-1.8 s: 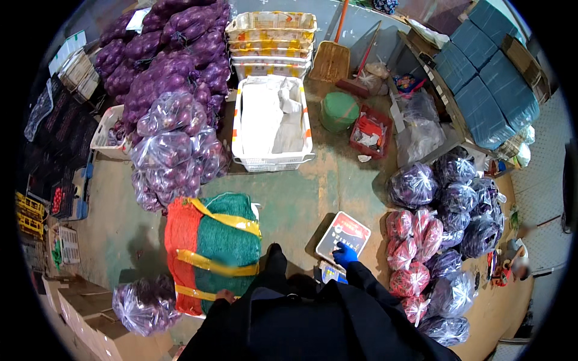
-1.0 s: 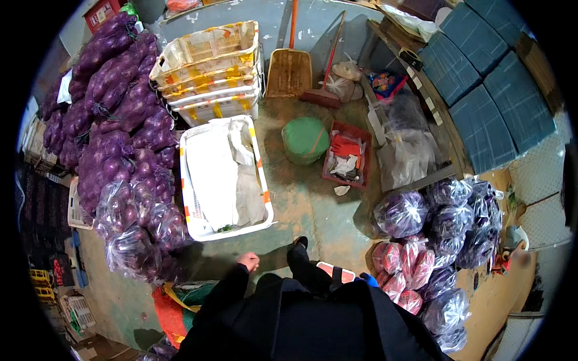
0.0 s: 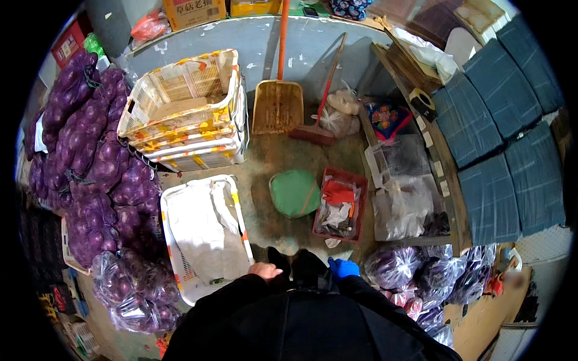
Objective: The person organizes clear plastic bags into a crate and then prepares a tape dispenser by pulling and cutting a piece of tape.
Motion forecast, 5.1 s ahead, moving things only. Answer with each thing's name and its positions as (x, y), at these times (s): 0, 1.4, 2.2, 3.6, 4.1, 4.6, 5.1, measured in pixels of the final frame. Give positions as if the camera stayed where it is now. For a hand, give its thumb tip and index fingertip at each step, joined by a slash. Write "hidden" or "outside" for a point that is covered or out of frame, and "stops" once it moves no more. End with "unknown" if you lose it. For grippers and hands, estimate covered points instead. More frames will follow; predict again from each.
brown paper sack with white lining: (206, 230) (199, 229) (196, 280) outside outside (398, 281) (389, 188)
left hand: (284, 272)/(271, 274) (222, 197)/(221, 199) (223, 308)/(223, 304) (316, 354)/outside (331, 331)/(336, 334) (379, 253)/(360, 253) (384, 214)/(384, 214)
right hand: (329, 261)/(336, 268) (337, 223)/(338, 226) (312, 186)/(313, 189) outside outside (380, 319)/(390, 302) (358, 263)/(371, 245)

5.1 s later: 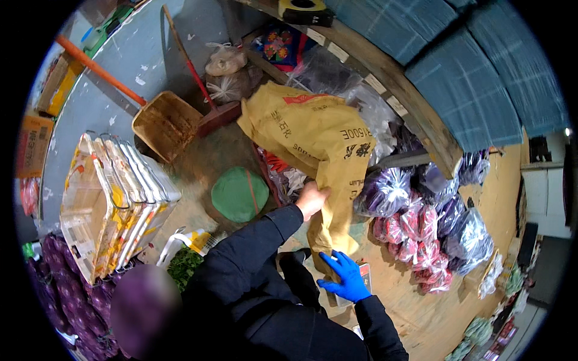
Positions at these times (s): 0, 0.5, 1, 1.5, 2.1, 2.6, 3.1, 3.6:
brown paper sack with white lining: (321, 149) (321, 161) (273, 174) (294, 121) (432, 64) (413, 44) (362, 32) (369, 35)
left hand: (331, 190)/(332, 185) (307, 206)/(306, 201) (268, 187)/(262, 174) (316, 201)/(317, 196) (301, 169)/(299, 163) (306, 162)/(304, 155) (312, 161)/(309, 154) (321, 101)/(318, 97)
right hand: (326, 277)/(330, 250) (330, 206)/(327, 155) (321, 171)/(322, 166) (340, 103)/(342, 93) (453, 82)/(457, 81) (418, 55)/(423, 52) (369, 52)/(370, 47) (374, 63)/(372, 55)

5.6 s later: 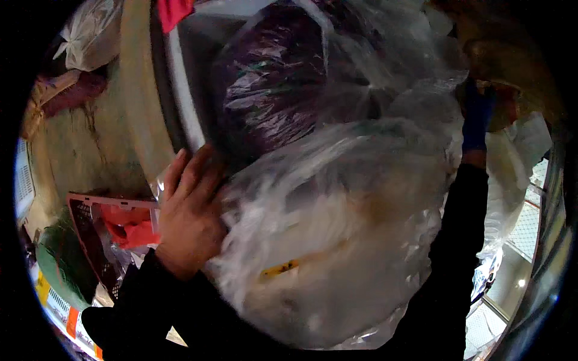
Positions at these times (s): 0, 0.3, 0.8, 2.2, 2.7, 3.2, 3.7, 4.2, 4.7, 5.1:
brown paper sack with white lining: (506, 63) (521, 79) (521, 79) (521, 79) (521, 79) (521, 79) (521, 79) (521, 79) hidden hidden
crumpled clear plastic bag: (352, 180) (352, 207) (520, 208) outside outside outside outside hidden hidden hidden
left hand: (221, 204)/(217, 177) (225, 208)/(223, 181) (239, 190)/(233, 171) (143, 356)/(144, 353) outside outside outside outside outside unknown
right hand: (471, 84)/(479, 80) (445, 143)/(468, 97) (527, 215)/(529, 203) (407, 345)/(432, 336) outside outside outside unknown

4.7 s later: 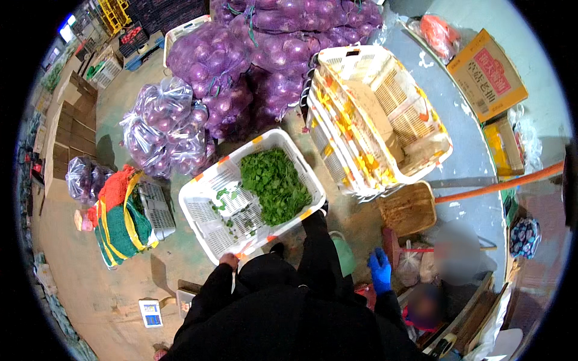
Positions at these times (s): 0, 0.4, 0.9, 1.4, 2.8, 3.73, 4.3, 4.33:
left hand: (240, 257)/(239, 260) (270, 244)/(271, 247) (299, 260)/(299, 263) (307, 250)/(308, 253) (333, 249)/(333, 247) (406, 262)/(398, 252) (386, 272)/(385, 261) (384, 277)/(382, 265)
right hand: (375, 258)/(379, 250) (372, 154)/(380, 138) (366, 138)/(377, 126) (373, 132)/(383, 118) (178, 212)/(166, 214) (264, 265)/(262, 263) (262, 280)/(257, 276) (259, 280)/(254, 277)

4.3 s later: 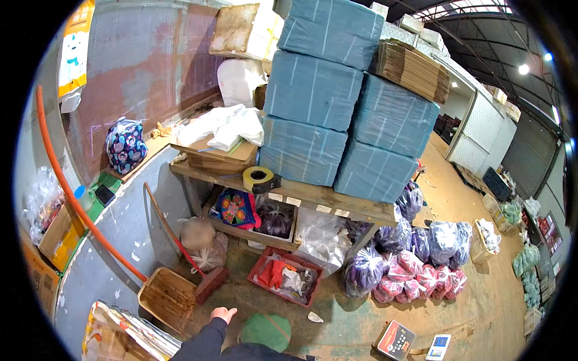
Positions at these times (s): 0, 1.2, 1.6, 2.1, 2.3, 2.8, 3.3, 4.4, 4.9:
flattened brown cardboard box: (219, 144) (208, 145) (205, 140) (202, 132) (203, 142) (209, 142) (214, 142) stops
left hand: (235, 311)/(228, 317) (207, 158)/(213, 159) (199, 151)/(201, 151) (183, 133)/(186, 133) (178, 152)/(184, 151) (201, 156)/(206, 158) (230, 162)/(235, 169) (205, 125)/(204, 126) (238, 110)/(241, 105)
right hand: outside (281, 330)/(282, 335) (262, 326)/(265, 328) (254, 321)/(253, 325) (251, 315)/(253, 318) (269, 315)/(270, 318) (298, 316)/(297, 319) (290, 257)/(290, 259) (296, 265)/(296, 268)

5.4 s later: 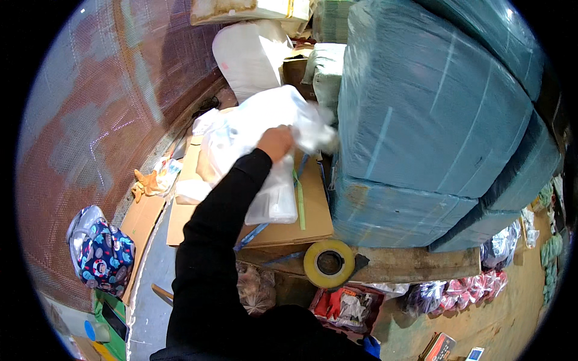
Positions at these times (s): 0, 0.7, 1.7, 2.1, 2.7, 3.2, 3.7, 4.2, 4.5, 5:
bundle of clear plastic bags: (266, 149) (297, 153) (305, 155) (246, 171) (250, 219) (370, 327) (360, 316) (365, 294) (364, 309) (364, 310)
left hand: (286, 143)/(289, 139) (274, 197)/(297, 187) (303, 159)/(303, 146) (266, 206)/(265, 192) (286, 285)/(287, 272) (330, 329)/(335, 324) (335, 315)/(337, 314) (345, 278)/(350, 276) (345, 310)/(350, 314) (357, 306)/(363, 306)
right hand: (366, 337)/(360, 339) (373, 323)/(372, 320) (329, 199)/(348, 174) (288, 241)/(298, 196) outside outside (336, 337)/(348, 345) (314, 349)/(322, 352) outside outside

